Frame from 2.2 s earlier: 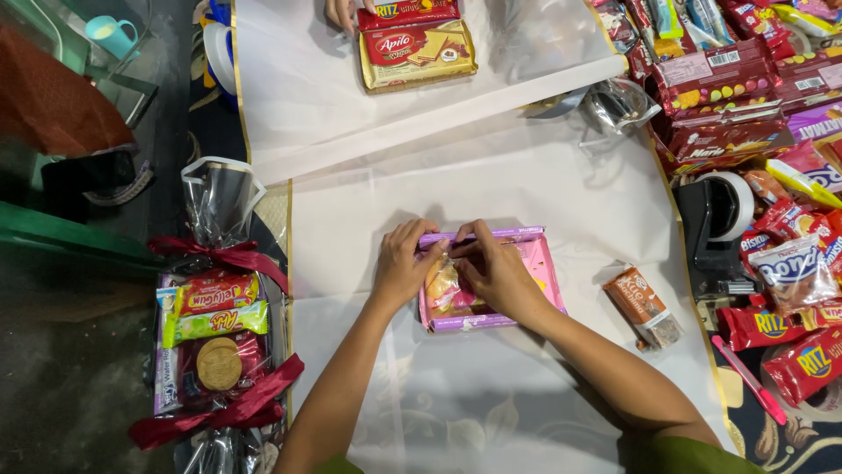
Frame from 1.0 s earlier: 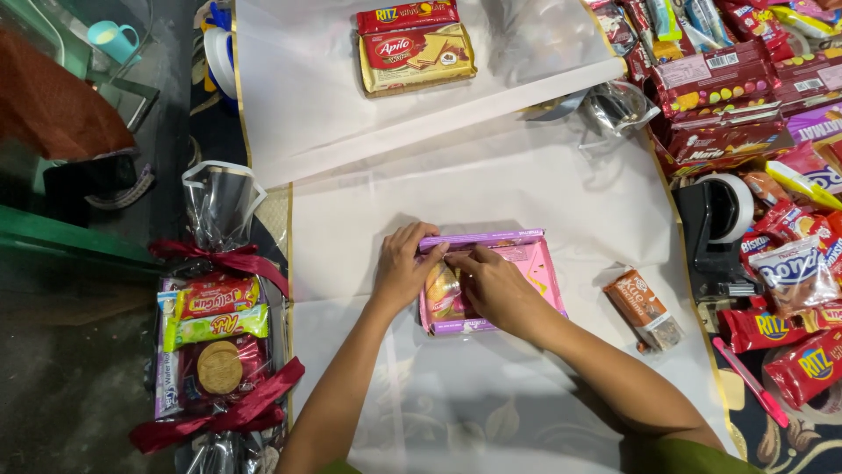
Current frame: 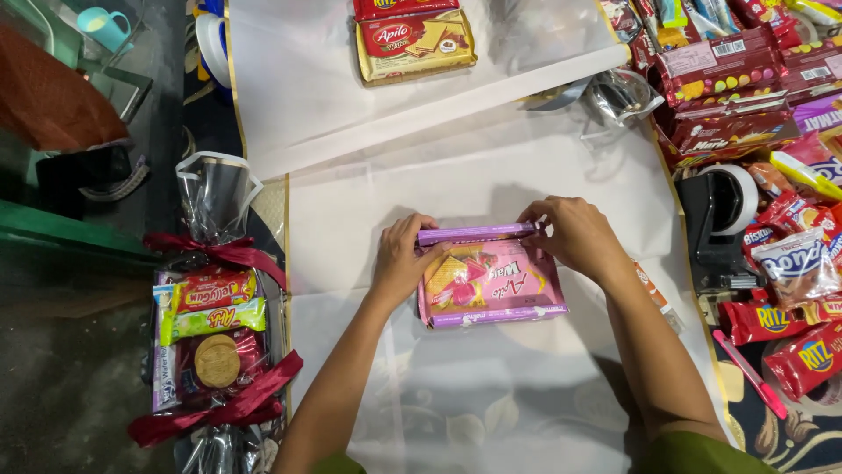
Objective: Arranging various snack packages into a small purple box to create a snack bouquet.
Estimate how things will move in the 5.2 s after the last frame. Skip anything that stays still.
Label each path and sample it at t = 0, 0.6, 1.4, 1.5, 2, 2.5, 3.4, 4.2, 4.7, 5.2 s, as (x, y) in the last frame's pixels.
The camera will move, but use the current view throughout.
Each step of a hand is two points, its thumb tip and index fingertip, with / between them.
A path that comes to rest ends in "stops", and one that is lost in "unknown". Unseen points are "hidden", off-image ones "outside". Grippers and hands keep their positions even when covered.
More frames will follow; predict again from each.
left hand: (451, 247)/(435, 231) (423, 237)/(401, 213) (420, 286)/(426, 275) (425, 287)/(428, 276) (424, 288)/(424, 249) (424, 287)/(427, 254) (434, 296)/(450, 265) (425, 291)/(449, 274) (432, 295)/(449, 273) (438, 294)/(444, 260)
right hand: (532, 244)/(527, 227) (541, 241)/(552, 206) (540, 272)/(549, 238) (542, 271)/(550, 237) (548, 262)/(547, 218) (550, 264)/(543, 225) (561, 285)/(530, 246) (564, 294)/(525, 271) (563, 292)/(522, 256) (560, 297)/(531, 247)

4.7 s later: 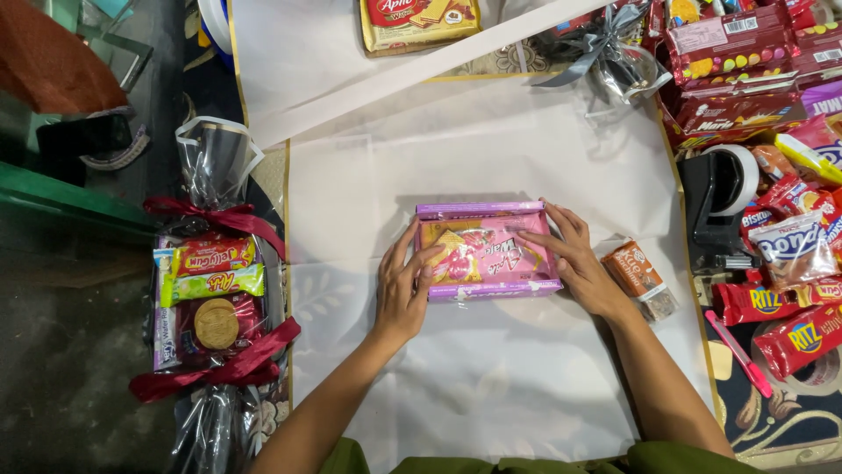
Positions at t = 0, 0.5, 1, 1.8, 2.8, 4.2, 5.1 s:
brown and white Ronde snack packet: (795, 250) (795, 250) (795, 250) (795, 250) (814, 229) outside outside
left hand: (427, 267)/(445, 247) (432, 266)/(440, 234) (431, 267)/(428, 228) (557, 399)/(563, 405) (681, 222)/(686, 234) (679, 223)/(681, 237) (673, 226)/(679, 236)
right hand: (556, 268)/(518, 233) (553, 273)/(527, 224) (558, 264)/(536, 215) (682, 252)/(661, 243) (786, 218)/outside (829, 230)/(838, 223) outside

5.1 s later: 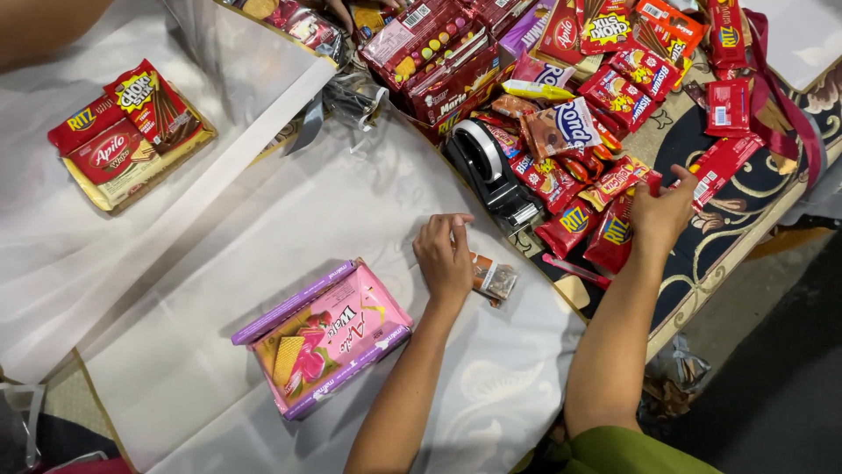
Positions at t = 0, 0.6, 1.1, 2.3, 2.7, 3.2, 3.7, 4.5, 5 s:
red Ritz chocolate pack: (617, 229) (640, 188) (552, 207) (551, 209) (551, 211) (590, 229) (593, 211) (589, 212) (574, 218)
red Ritz chocolate pack: (722, 166) (722, 166) (722, 166) (722, 166) (722, 166) (722, 166) (721, 168) (686, 154) (678, 153)
red Ritz chocolate pack: (568, 225) (568, 225) (568, 225) (589, 208) (592, 209) hidden hidden hidden hidden
left hand: (456, 220)/(471, 221) (506, 229)/(512, 221) (531, 244)/(528, 219) (526, 239)/(523, 213) (527, 239)/(523, 212) (556, 260)/(564, 253) (558, 272)/(564, 252) (552, 262)/(557, 250) (544, 267)/(549, 246)
right hand: (644, 183)/(674, 170) (686, 150)/(714, 148) (671, 162)/(666, 155) (625, 183)/(617, 156) (627, 162)/(627, 166) (621, 183)/(637, 163) (669, 188)/(688, 179) (667, 181)/(679, 158) (614, 165)/(624, 170)

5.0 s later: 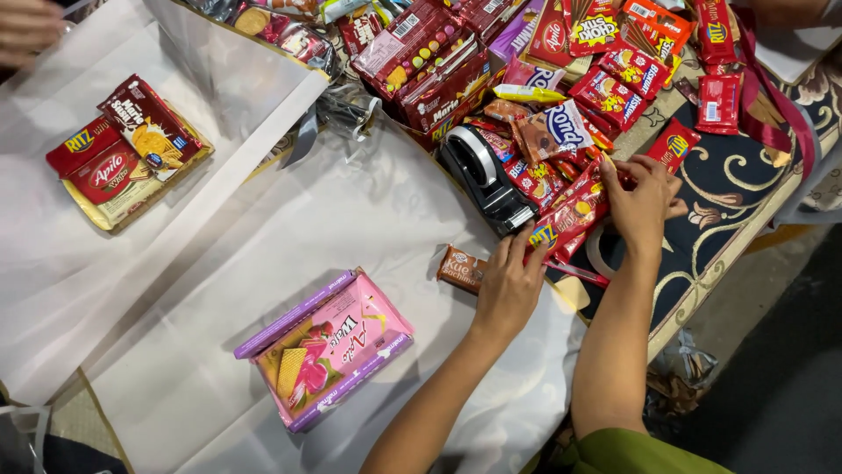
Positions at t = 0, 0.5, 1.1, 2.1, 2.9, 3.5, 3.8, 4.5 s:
red Ritz chocolate pack: (568, 217) (567, 232) (573, 251) (255, 370) (282, 370) (258, 379) (261, 375) (309, 381)
red Ritz chocolate pack: (668, 149) (669, 148) (702, 148) (345, 303) (323, 367) (314, 373) (305, 396) (292, 418)
left hand: (541, 267)/(545, 246) (543, 267)/(561, 253) (541, 253)/(539, 247) (244, 413)/(239, 390) (267, 405)/(256, 393) (237, 416)/(228, 405) (239, 413)/(230, 403) (266, 410)/(274, 395)
right hand: (607, 162)/(616, 167) (630, 165)/(634, 168) (693, 186)/(758, 167) (389, 250)/(387, 238) (371, 319)/(364, 309) (368, 320)/(367, 303) (361, 339)/(353, 324) (373, 339)/(347, 323)

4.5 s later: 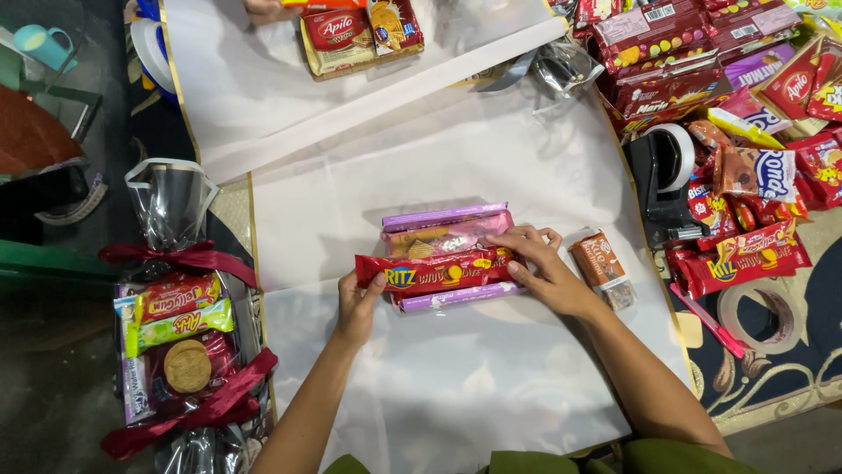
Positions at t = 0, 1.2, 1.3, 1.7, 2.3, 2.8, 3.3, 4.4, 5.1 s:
red Ritz chocolate pack: (434, 271) (449, 253) (449, 249) (448, 239) stops
red Ritz chocolate pack: (454, 288) (454, 288) (454, 288) (454, 288) (452, 266) stops
left hand: (387, 276)/(393, 269) (396, 265)/(404, 260) (397, 265)/(403, 258) (399, 264)/(394, 243) (407, 271)/(396, 250) (410, 275)/(393, 245) (387, 262)/(388, 240) (397, 265)/(396, 250) (392, 263)/(380, 242)
right hand: (511, 263)/(490, 240) (502, 274)/(502, 247) (500, 264)/(499, 243) (502, 250)/(502, 242) (502, 248)/(503, 239) (505, 265)/(508, 238) (506, 255)/(507, 239) (501, 250)/(502, 224) (531, 221)/(521, 210)

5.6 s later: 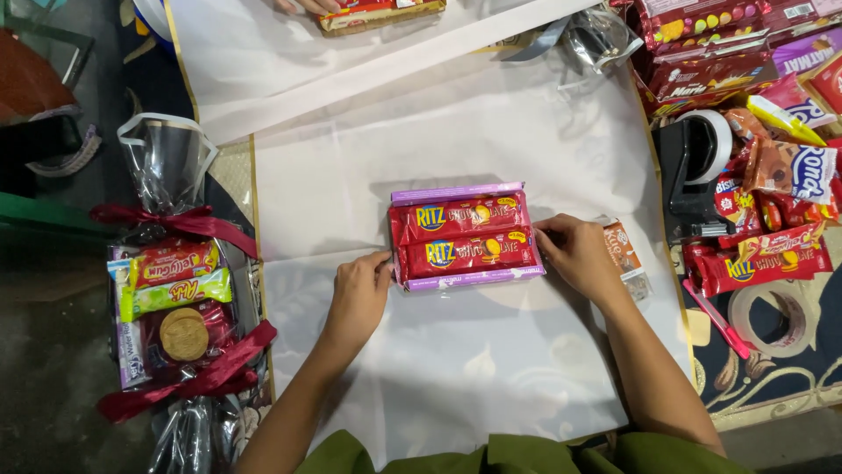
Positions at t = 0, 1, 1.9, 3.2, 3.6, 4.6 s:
left hand: (389, 265)/(392, 258) (398, 273)/(392, 256) (405, 247)/(404, 236) (415, 254)/(419, 248) (414, 255)/(422, 247) (409, 257)/(426, 249)
right hand: (531, 234)/(529, 230) (532, 237)/(526, 229) (515, 228)/(518, 207) (519, 231)/(522, 227) (524, 234)/(516, 234) (524, 233)/(519, 233)

